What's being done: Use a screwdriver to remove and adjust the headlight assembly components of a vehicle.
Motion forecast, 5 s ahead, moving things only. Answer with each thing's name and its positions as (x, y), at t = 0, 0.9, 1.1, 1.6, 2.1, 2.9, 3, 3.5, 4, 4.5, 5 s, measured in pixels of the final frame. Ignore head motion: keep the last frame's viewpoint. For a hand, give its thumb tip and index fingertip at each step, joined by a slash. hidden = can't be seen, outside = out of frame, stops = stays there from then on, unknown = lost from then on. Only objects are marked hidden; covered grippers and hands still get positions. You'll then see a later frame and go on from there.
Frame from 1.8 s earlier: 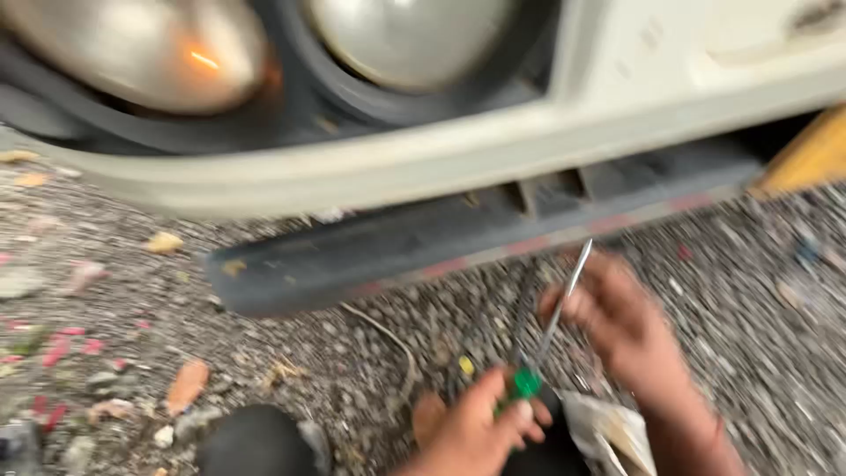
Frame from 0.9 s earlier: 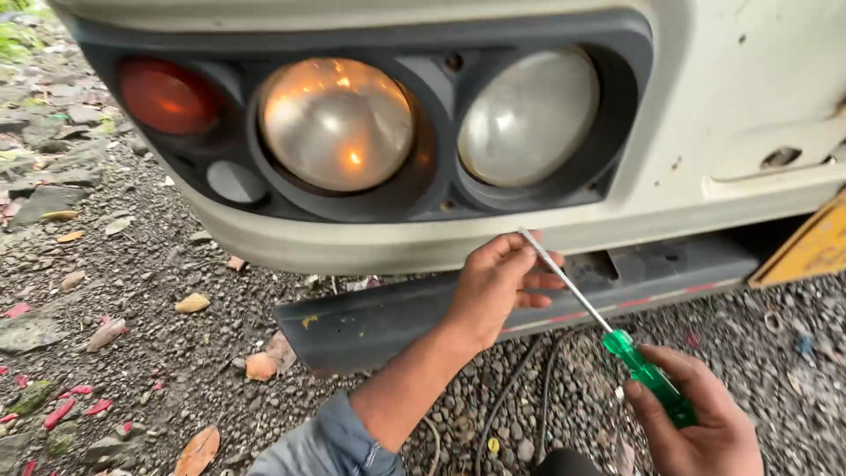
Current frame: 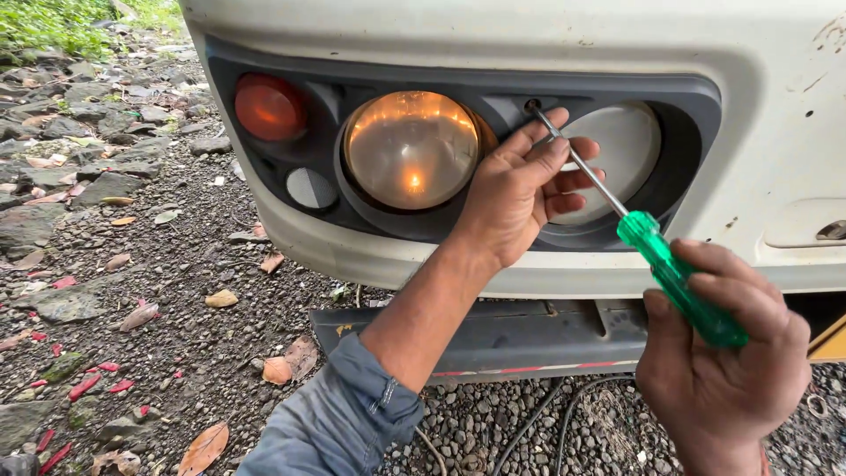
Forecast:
green-handled screwdriver: (634, 227) (763, 363) (769, 358) (767, 337) (759, 357) (788, 367) (821, 369) (806, 396) (823, 362) outside (785, 377)
left hand: (557, 143)/(565, 112) (706, 282)/(707, 266) (708, 275)/(709, 258) (699, 260)/(703, 264) (702, 269)/(707, 260) (727, 273)/(735, 278) (753, 308)/(746, 263) (809, 408)/outside outside outside (749, 317)/(759, 335)
right hand: (655, 300)/(711, 299) (788, 417)/(845, 429) (796, 411)/outside outside (840, 424)/(791, 379) outside outside outside outside outside (791, 412)/(802, 360)

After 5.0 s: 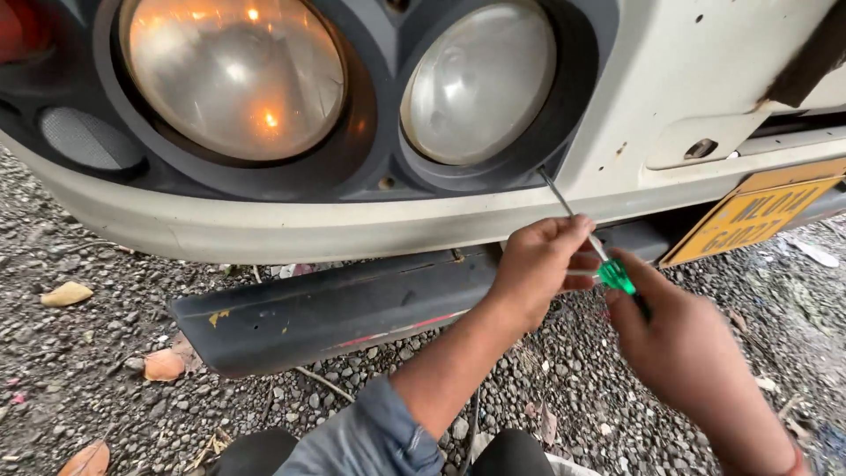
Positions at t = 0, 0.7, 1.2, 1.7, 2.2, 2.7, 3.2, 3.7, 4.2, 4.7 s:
green-handled screwdriver: (608, 268) (602, 261) (595, 260) (610, 279) (600, 286) (603, 289) (588, 291) (596, 292) (598, 279) (598, 269)
left hand: (582, 223)/(591, 238) (580, 211)/(585, 229) (574, 209)/(584, 218) (586, 228)/(587, 238) (581, 233)/(588, 234) (575, 234)/(588, 231) (567, 231)/(577, 239) (570, 232)/(579, 244) (574, 226)/(590, 233) (576, 233)/(594, 238)
right hand: (611, 295)/(619, 253) (609, 303)/(625, 250) (593, 317)/(594, 280) (612, 319)/(605, 287) (615, 317)/(606, 266) (613, 313)/(611, 257) (590, 316)/(596, 264) (590, 319)/(584, 264) (587, 334)/(583, 280) (630, 326)/(617, 259)

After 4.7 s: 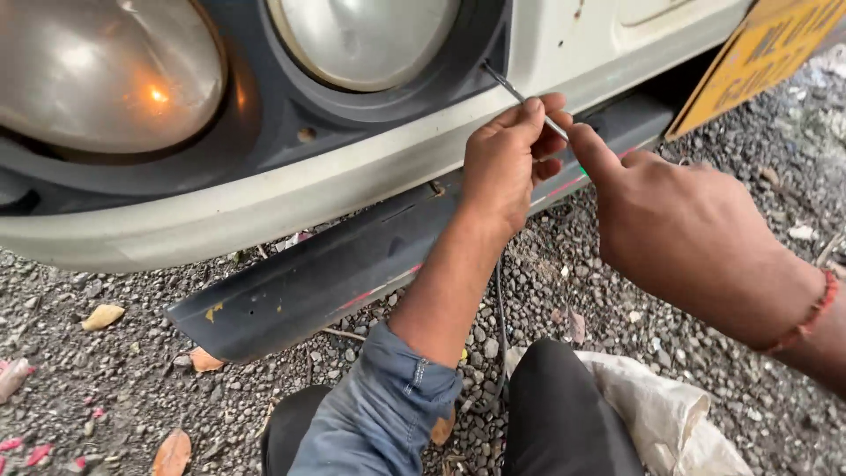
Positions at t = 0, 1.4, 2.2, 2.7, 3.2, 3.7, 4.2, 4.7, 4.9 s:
green-handled screwdriver: (568, 139) (534, 150) (563, 152) (552, 136) (545, 127) (543, 129) (554, 151) (539, 162) (538, 159)
left hand: (536, 104)/(560, 103) (142, 109)/(194, 80) (533, 103)/(543, 117) (521, 94)/(540, 94) (525, 96)/(541, 92) (523, 98)/(541, 91) (523, 105)/(540, 99) (509, 114)/(531, 114) (507, 110)/(528, 111)
right hand: (615, 195)/(587, 119) (553, 155)/(527, 130) (556, 187)/(547, 117) (548, 188)/(543, 129) (554, 170)/(546, 123) (538, 187)/(520, 137) (546, 183)/(533, 129) (561, 160)/(518, 148) (550, 165)/(515, 143)

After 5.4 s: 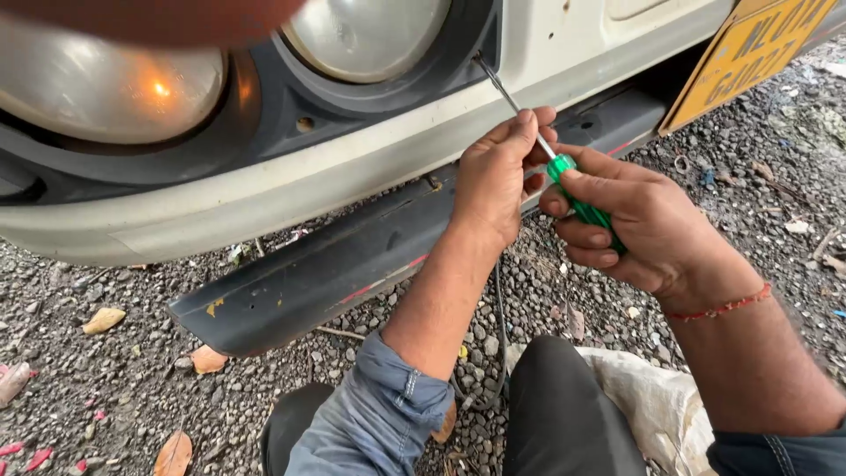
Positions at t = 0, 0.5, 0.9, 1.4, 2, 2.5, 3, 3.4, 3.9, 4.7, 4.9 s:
left hand: (527, 118)/(549, 117) (528, 114)/(548, 116) (525, 109)/(546, 111) (528, 115)/(548, 117) (524, 110)/(543, 111) (522, 112)/(539, 116) (521, 111)/(538, 122) (519, 113)/(537, 124) (519, 112)/(537, 123) (518, 104)/(536, 112) (513, 105)/(532, 112)
right hand: (575, 174)/(537, 150) (576, 173)/(537, 151) (572, 169)/(534, 149) (579, 176)/(538, 156) (570, 163)/(531, 150) (566, 165)/(528, 151) (582, 155)/(525, 149) (571, 156)/(523, 151) (573, 159)/(523, 151) (579, 147)/(533, 144) (581, 148)/(538, 151)

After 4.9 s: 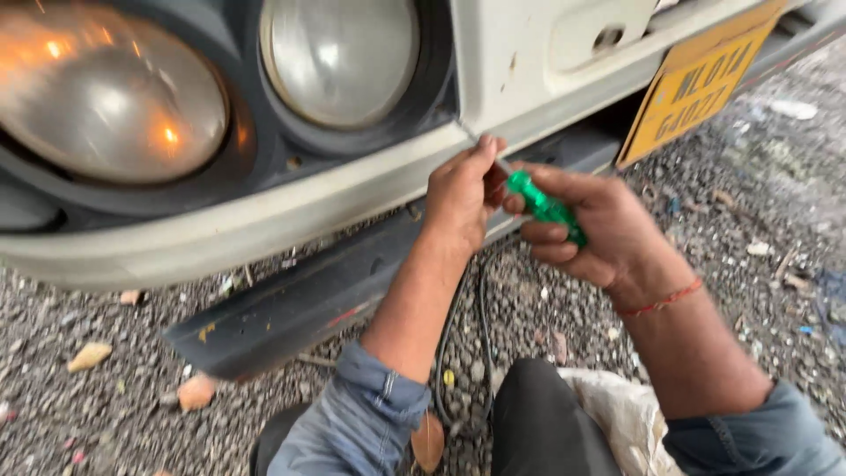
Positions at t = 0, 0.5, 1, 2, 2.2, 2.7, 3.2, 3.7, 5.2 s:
green-handled screwdriver: (517, 180) (520, 179) (526, 187) (521, 156) (531, 181) (524, 185) (518, 165) (512, 191) (534, 209)
left hand: (489, 136)/(505, 142) (499, 138)/(508, 153) (496, 146)/(513, 140) (505, 146)/(520, 146) (502, 150)/(518, 151) (499, 147)/(515, 148) (491, 150)/(507, 154) (485, 148)/(505, 150) (543, 208)/(563, 127)
right hand: (545, 170)/(510, 173) (541, 176)/(505, 172) (519, 204)/(523, 153) (529, 210)/(523, 167) (541, 179)/(515, 167) (528, 213)/(524, 175) (507, 224)/(502, 175) (509, 217)/(493, 167) (575, 195)/(594, 174)

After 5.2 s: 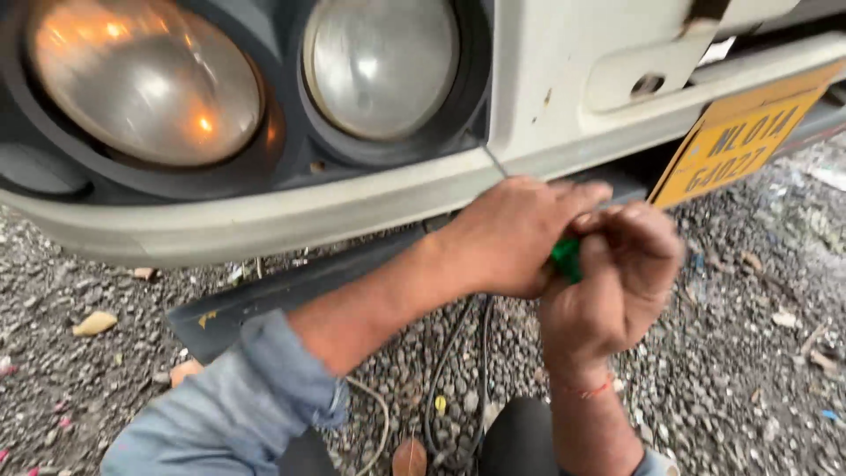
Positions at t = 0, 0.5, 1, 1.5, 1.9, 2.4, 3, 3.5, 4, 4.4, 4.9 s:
green-handled screwdriver: (560, 249) (576, 226) (577, 209) (545, 217) (561, 228) (577, 205) (564, 199) (578, 197) (595, 211) (582, 193) (581, 167)
left hand: (570, 247)/(605, 167) (589, 231)/(654, 162) (604, 171)/(609, 143) (582, 195)/(593, 163) (574, 245)/(624, 178) (611, 168)/(618, 133) (593, 160)/(597, 149) (594, 240)/(639, 211) (611, 211)/(645, 153) (616, 149)/(616, 128) (626, 195)/(615, 122)
right hand: (608, 240)/(632, 223) (627, 216)/(620, 236) (579, 227)/(566, 250) (558, 290)/(563, 293) (636, 250)/(646, 255) (614, 215)/(623, 214) (572, 317)/(588, 311) (649, 204)/(649, 225) (656, 222)/(677, 214) (611, 228)/(583, 225) (564, 246)/(573, 241)

